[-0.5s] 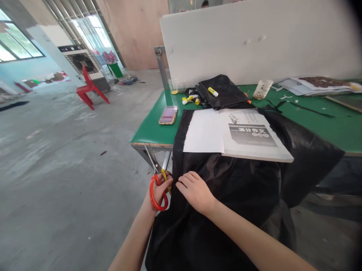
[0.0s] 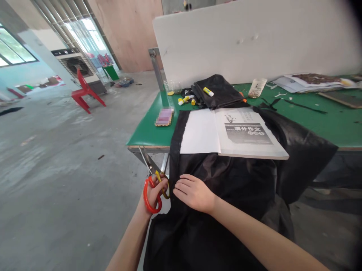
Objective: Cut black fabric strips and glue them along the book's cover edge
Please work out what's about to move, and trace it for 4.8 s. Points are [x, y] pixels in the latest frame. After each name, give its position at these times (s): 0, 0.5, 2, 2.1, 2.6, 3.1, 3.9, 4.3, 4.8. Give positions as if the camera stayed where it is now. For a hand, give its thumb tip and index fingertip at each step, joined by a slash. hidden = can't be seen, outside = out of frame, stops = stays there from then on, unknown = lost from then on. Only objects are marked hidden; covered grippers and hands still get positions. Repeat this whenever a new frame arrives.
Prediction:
red and yellow handled scissors: [152, 173] hidden hidden hidden [135, 180] [145, 175] [151, 171] [147, 170] [143, 169]

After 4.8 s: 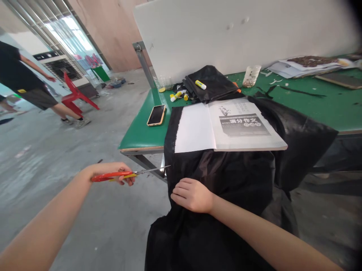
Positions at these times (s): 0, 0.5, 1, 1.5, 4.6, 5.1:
red and yellow handled scissors: [135, 173] [139, 168] [143, 164] [141, 166] [148, 164] hidden

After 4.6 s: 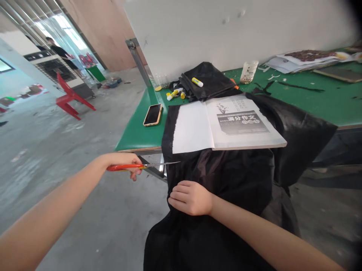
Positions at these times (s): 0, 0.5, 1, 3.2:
right hand: [173, 206]/[171, 201] [174, 206]/[171, 202] [174, 209]/[170, 206] [175, 215]/[171, 209]

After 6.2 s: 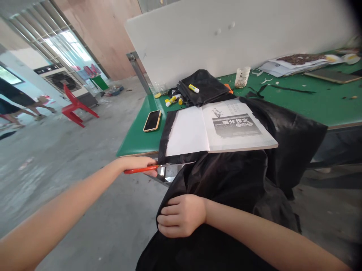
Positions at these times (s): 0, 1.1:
left hand: [156, 175]/[153, 173] [143, 190]/[150, 178]
right hand: [166, 234]/[163, 227] [163, 242]/[162, 233]

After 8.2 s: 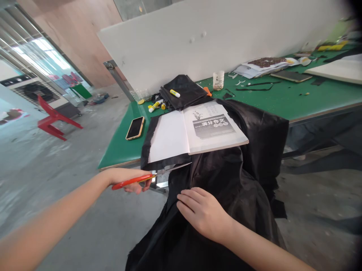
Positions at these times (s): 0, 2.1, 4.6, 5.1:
red and yellow handled scissors: [154, 175] hidden [163, 172] [162, 171]
right hand: [183, 208]/[179, 206] [186, 211]/[181, 208] [189, 215]/[185, 213] [188, 217]/[184, 215]

